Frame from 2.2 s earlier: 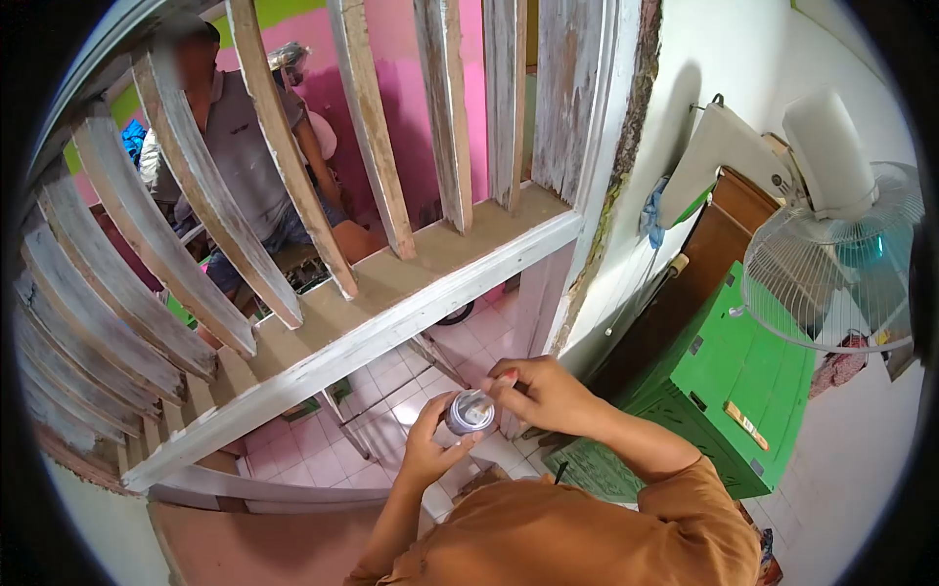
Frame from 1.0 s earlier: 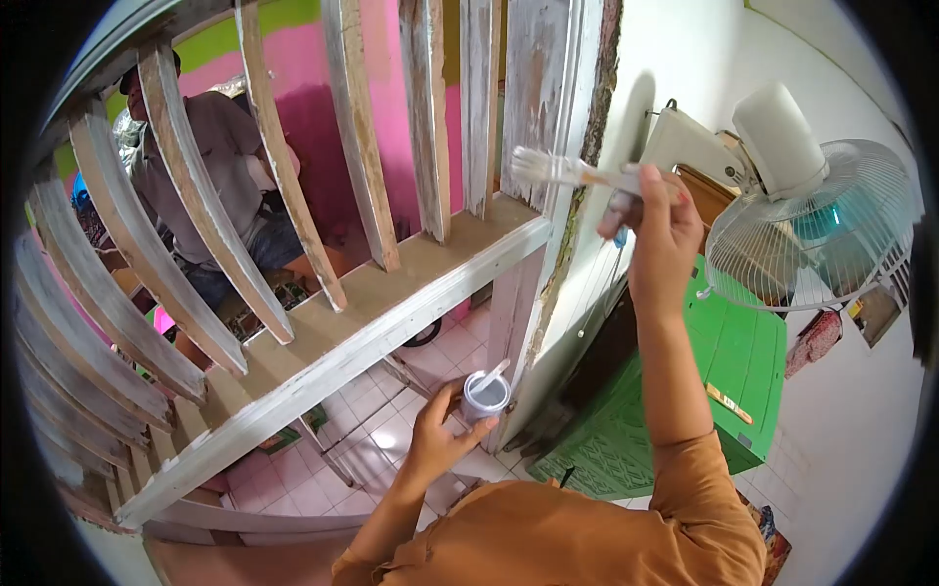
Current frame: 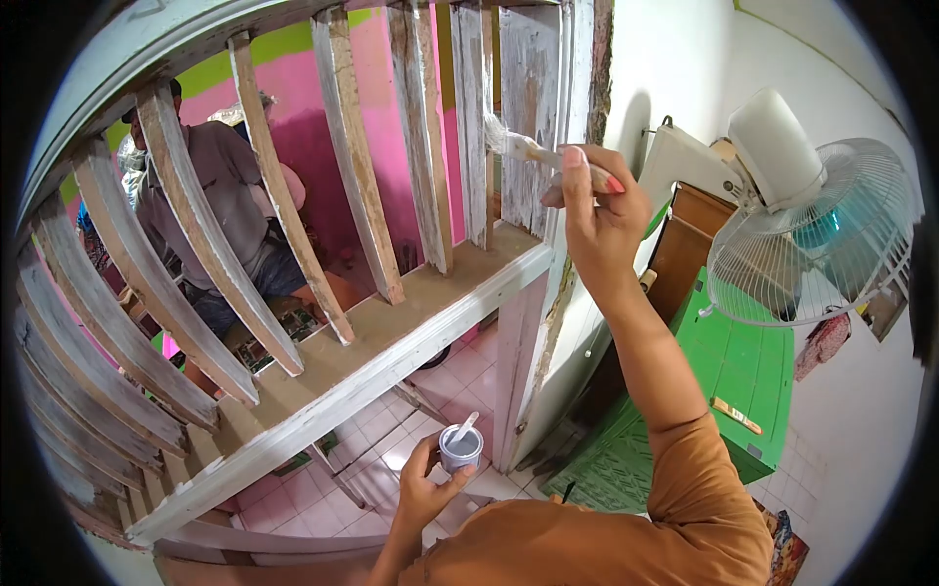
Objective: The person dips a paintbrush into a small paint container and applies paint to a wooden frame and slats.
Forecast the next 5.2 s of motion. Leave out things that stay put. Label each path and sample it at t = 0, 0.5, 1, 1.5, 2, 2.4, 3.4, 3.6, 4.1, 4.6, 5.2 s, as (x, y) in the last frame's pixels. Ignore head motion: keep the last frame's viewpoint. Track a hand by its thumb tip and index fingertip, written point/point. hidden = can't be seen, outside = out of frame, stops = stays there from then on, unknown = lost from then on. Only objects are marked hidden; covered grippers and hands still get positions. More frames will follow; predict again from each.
small paint container: (461, 448) (455, 456) (447, 459) (451, 461) (454, 461) (457, 460) (450, 467) (455, 466) (455, 466) (452, 470) (459, 452)
red-tipped paintbrush: (549, 157) (557, 111) (549, 37) (553, 45) (537, 64) (534, 112) (538, 210) (559, 134) (517, 173) (518, 172) (567, 232)
left hand: (471, 467)/(449, 435) (469, 474)/(446, 442) (460, 478)/(435, 447) (467, 478)/(442, 446) (467, 481)/(443, 449) (469, 480)/(446, 448) (464, 485)/(441, 454) (467, 483)/(444, 453) (466, 485)/(448, 451) (459, 489)/(445, 457) (467, 474)/(449, 439)
right hand: (564, 153)/(561, 154) (574, 110)/(575, 111) (551, 40)/(562, 39) (560, 44)/(570, 40) (543, 64)/(552, 57) (546, 143)/(551, 133) (553, 216)/(555, 207) (574, 142)/(578, 129) (540, 191)/(533, 170) (542, 199)/(526, 181) (603, 262)/(602, 240)

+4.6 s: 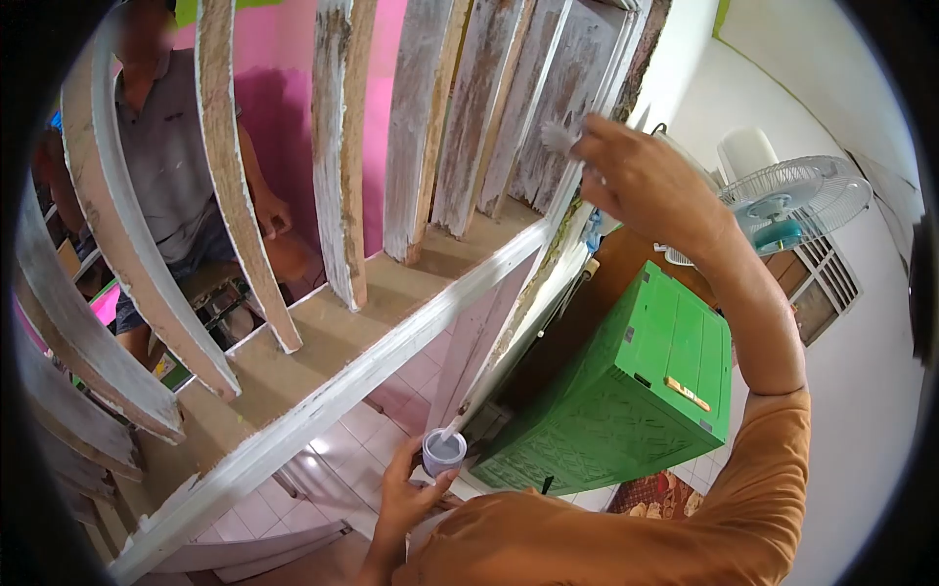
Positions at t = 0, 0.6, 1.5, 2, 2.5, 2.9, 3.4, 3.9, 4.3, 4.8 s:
small paint container: (443, 453) (447, 433) (478, 397) (482, 403) (492, 407) (493, 393) (497, 378) (503, 375) (484, 405) (480, 418)
red-tipped paintbrush: (572, 145) (627, 208) (530, 373) (515, 380) (527, 385) (538, 367) (553, 344) (637, 208) (595, 184) (586, 161)
left hand: (454, 473)/(432, 440) (459, 456)/(433, 420) (489, 420)/(469, 377) (487, 426)/(469, 387) (502, 426)/(487, 385) (501, 415)/(485, 372) (503, 403)/(485, 359) (507, 400)/(492, 355) (493, 429)/(476, 388) (487, 440)/(471, 400)
right hand: (592, 174)/(578, 155) (663, 238)/(656, 219) (544, 375)/(541, 364) (516, 393)/(513, 378) (532, 384)/(528, 378) (546, 350)/(545, 359) (587, 317)/(582, 329) (684, 211)/(671, 214) (609, 210)/(614, 189) (605, 203)/(602, 182)

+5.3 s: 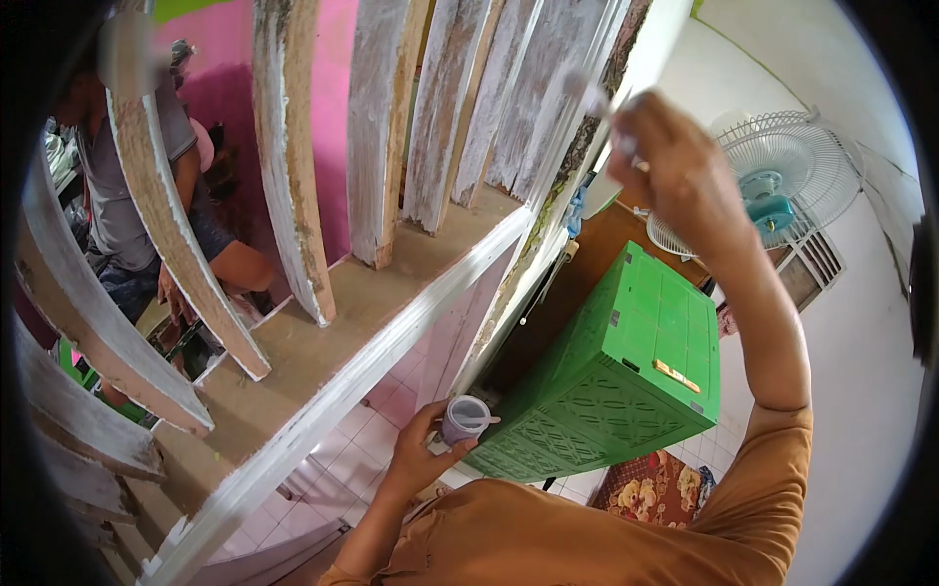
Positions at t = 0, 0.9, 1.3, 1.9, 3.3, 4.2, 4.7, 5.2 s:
red-tipped paintbrush: (603, 111) (592, 104) (629, 57) (590, 66) (553, 165) (545, 209) (601, 56) (572, 77)
right hand: (623, 154)/(623, 125) (608, 152)/(607, 126) (625, 70)/(630, 45) (603, 88)/(589, 58) (569, 199)/(566, 170) (571, 237)/(564, 219) (603, 89)/(615, 78) (565, 107)/(576, 81)

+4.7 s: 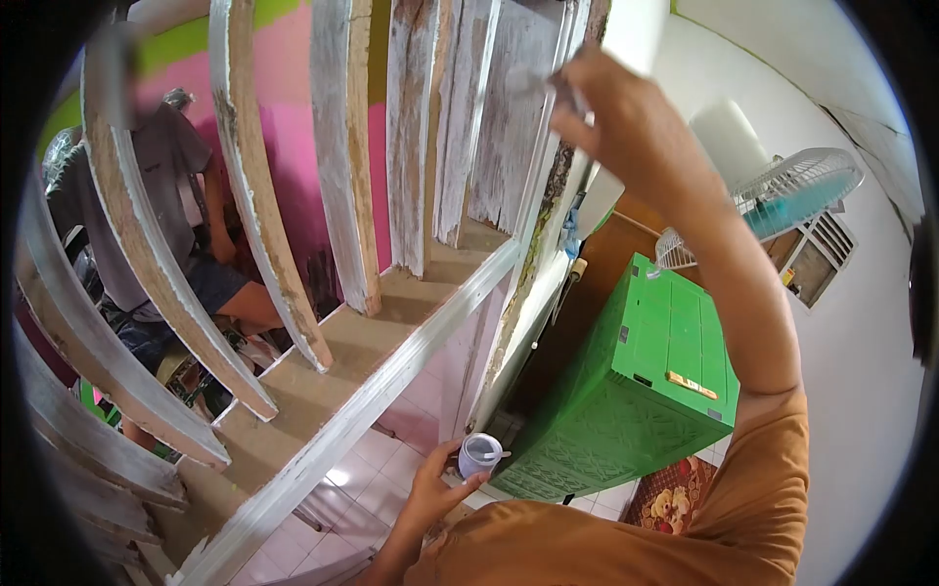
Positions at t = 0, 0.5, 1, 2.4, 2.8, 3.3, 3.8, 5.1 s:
red-tipped paintbrush: (553, 84) (528, 111) (534, 64) (520, 102) (511, 144) (491, 215) (484, 175) (540, 36)
right hand: (560, 118)/(572, 103) (525, 142)/(533, 114) (532, 88)/(543, 70) (534, 138)/(545, 129) (535, 192)/(539, 182) (509, 229)/(506, 211) (503, 209)/(504, 194) (534, 52)/(544, 40)

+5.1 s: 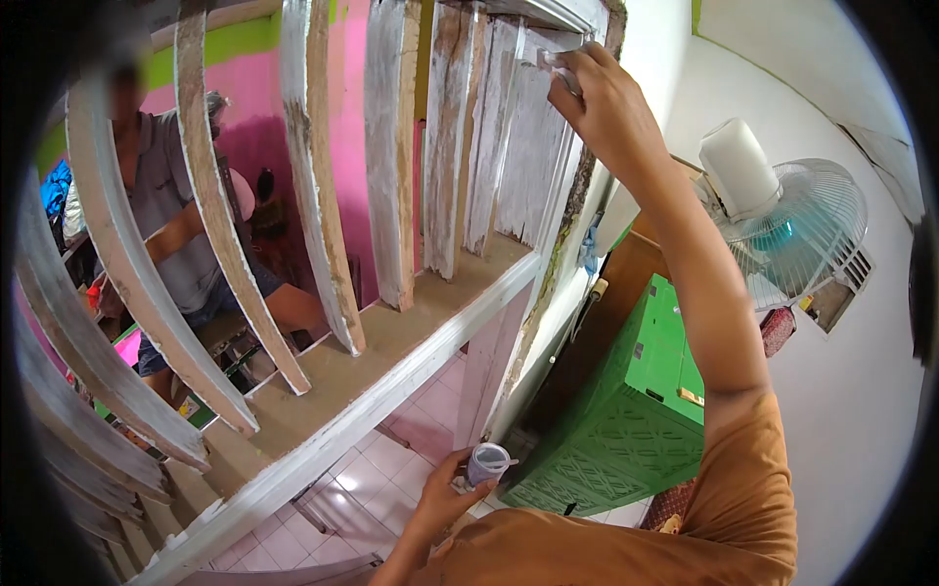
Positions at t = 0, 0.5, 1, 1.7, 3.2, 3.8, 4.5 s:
red-tipped paintbrush: (559, 67) (568, 83) (582, 83) (570, 52) (594, 68) (591, 68) (584, 51)
right hand: (554, 83)/(563, 71) (567, 99)/(574, 83) (604, 95)/(608, 80) (572, 68)/(576, 64) (599, 85)/(599, 79) (580, 116)/(587, 103) (578, 93)/(581, 80)

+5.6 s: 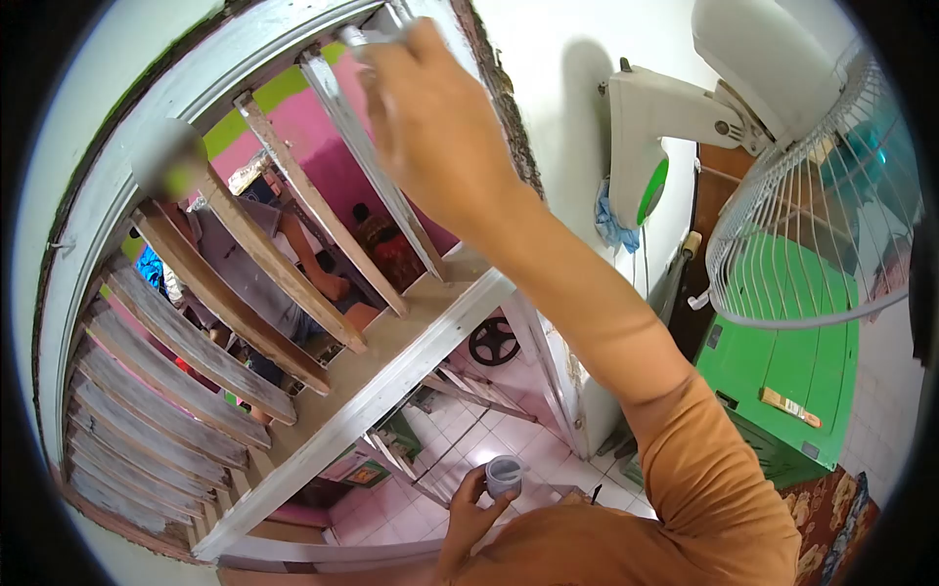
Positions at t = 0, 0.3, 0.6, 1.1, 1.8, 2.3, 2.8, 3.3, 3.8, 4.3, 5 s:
red-tipped paintbrush: (359, 47) (341, 64) (361, 67) (387, 50) (358, 69) (336, 68) (375, 38) (354, 48) (379, 43) (365, 44) (390, 72)
right hand: (380, 103)/(370, 86) (371, 101)/(363, 84) (377, 96)/(373, 71) (392, 71)/(396, 52) (378, 105)/(373, 77) (363, 139)/(364, 113) (392, 97)/(393, 62) (361, 74)/(366, 61) (384, 63)/(389, 55) (372, 74)/(373, 49) (398, 87)/(416, 79)

